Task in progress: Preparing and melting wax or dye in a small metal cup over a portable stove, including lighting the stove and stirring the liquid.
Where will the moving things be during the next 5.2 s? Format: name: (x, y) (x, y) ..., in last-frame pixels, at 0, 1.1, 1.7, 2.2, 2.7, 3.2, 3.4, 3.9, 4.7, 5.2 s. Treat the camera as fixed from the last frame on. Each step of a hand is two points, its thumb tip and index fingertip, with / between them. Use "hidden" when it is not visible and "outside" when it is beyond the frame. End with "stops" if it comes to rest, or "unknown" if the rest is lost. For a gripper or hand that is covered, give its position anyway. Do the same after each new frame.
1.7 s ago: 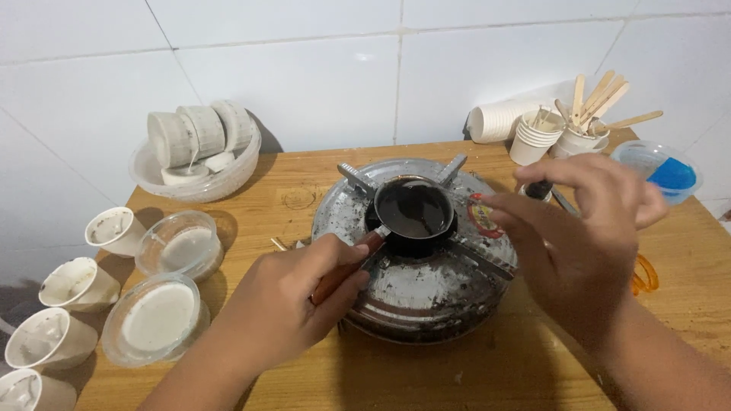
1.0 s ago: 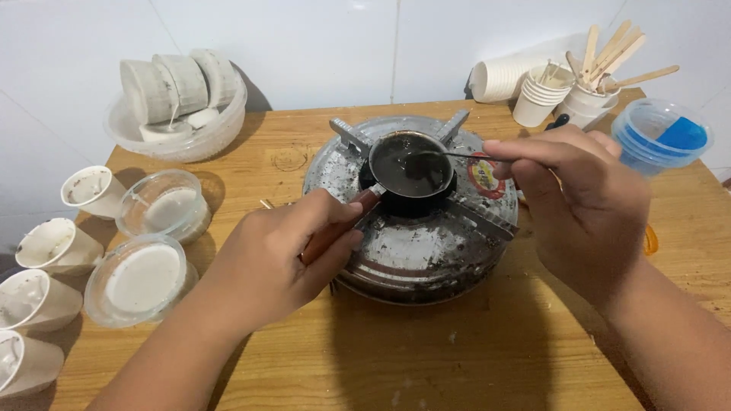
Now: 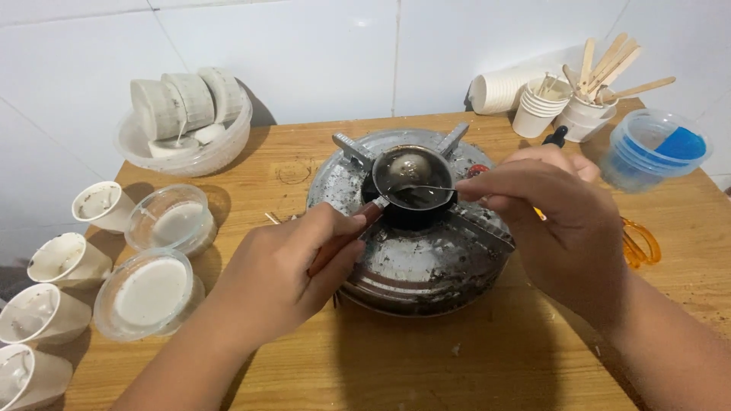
small metal spoon: (445, 188) (464, 176) (473, 174) (471, 182) (465, 167) (460, 182) (455, 187) (477, 190) (460, 172) (469, 175)
left hand: (353, 250)/(346, 233) (350, 253)/(341, 233) (351, 255)/(343, 234) (356, 258)/(345, 233) (353, 258)/(346, 236) (353, 257)/(345, 238) (353, 258)/(343, 237) (354, 255)/(344, 235) (354, 236)/(348, 211) (354, 235)/(346, 208)
right hand: (491, 187)/(468, 197) (509, 176)/(484, 186) (520, 160)/(509, 156) (503, 182)/(487, 178) (536, 158)/(509, 157) (548, 177)/(510, 188) (507, 191)/(475, 202) (537, 176)/(505, 196) (503, 183)/(476, 182) (527, 166)/(496, 177)

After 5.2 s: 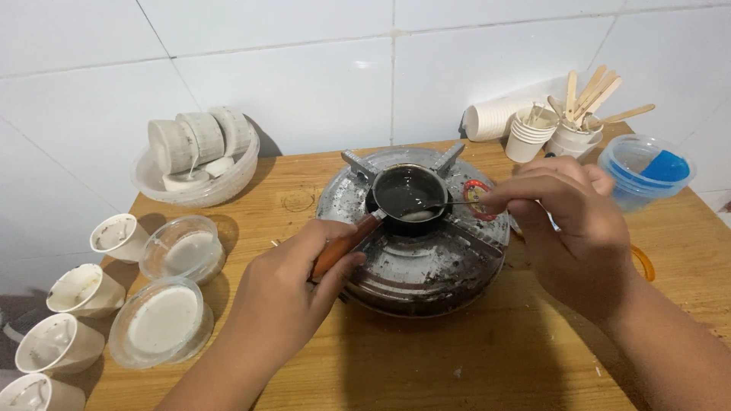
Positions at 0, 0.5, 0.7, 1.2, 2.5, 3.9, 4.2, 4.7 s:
small metal spoon: (461, 203) (466, 191) (469, 200) (447, 208) (460, 199) (409, 161) (421, 168) (451, 175)
right hand: (514, 195)/(486, 204) (543, 184)/(510, 191) (542, 191)/(512, 197) (498, 213)/(467, 217) (500, 199)/(478, 195) (430, 152)/(414, 161) (445, 170)/(437, 177) (469, 168)/(498, 189)

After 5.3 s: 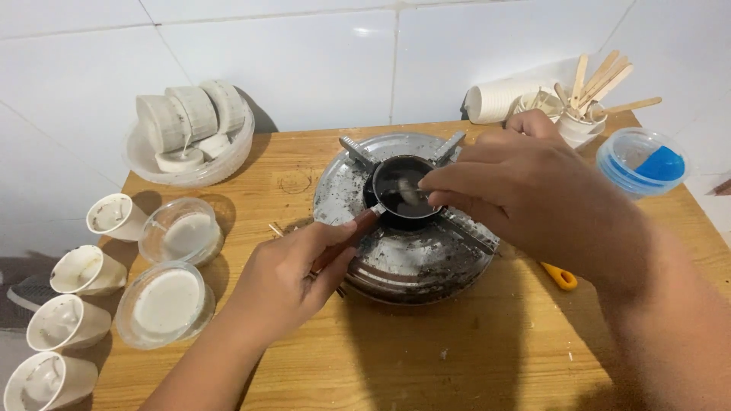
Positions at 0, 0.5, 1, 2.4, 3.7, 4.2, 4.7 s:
small metal spoon: (418, 190) (450, 183) (422, 200) (432, 177) (452, 192) (419, 189) (453, 192)
right hand: (437, 197)/(434, 191) (475, 184)/(495, 195) (448, 204)/(439, 199) (466, 183)/(458, 176) (482, 188)/(473, 190) (451, 197)/(439, 185) (485, 191)/(478, 195)

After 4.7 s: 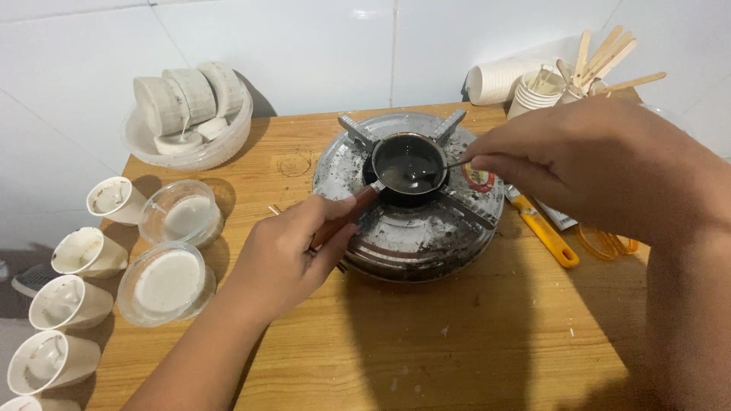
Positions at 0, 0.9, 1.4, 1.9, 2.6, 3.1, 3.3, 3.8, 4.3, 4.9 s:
small metal spoon: (453, 166) (449, 153) (436, 176) (445, 150) (425, 166) (455, 156) (452, 165) (428, 152) (455, 162) (430, 150)
right hand: (486, 162)/(479, 168) (493, 151)/(481, 155) (464, 177)/(452, 169) (481, 150)/(491, 160) (461, 169)/(447, 162) (490, 152)/(510, 168) (480, 159)/(508, 176) (466, 155)/(467, 153) (487, 156)/(524, 168) (465, 153)/(481, 158)

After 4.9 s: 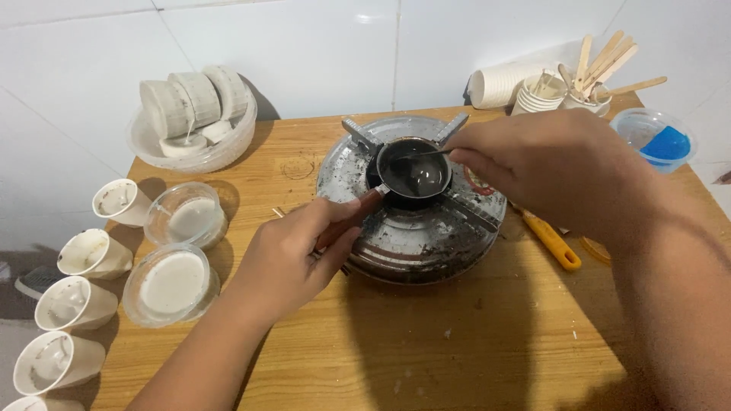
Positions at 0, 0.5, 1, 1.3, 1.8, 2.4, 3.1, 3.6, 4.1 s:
small metal spoon: (433, 153) (466, 155) (459, 173) (462, 178) (472, 160) (461, 177) (464, 175) (460, 181) (468, 159)
left hand: (351, 235)/(348, 219) (351, 234)/(347, 216) (350, 225)/(362, 194) (350, 229)/(370, 196) stops
right hand: (467, 156)/(483, 160) (496, 139)/(503, 165) (480, 162)/(488, 187) (483, 171)/(483, 191) (492, 154)/(482, 161) (482, 167)/(493, 192) (485, 169)/(482, 179) (481, 172)/(499, 193) (490, 156)/(478, 157)

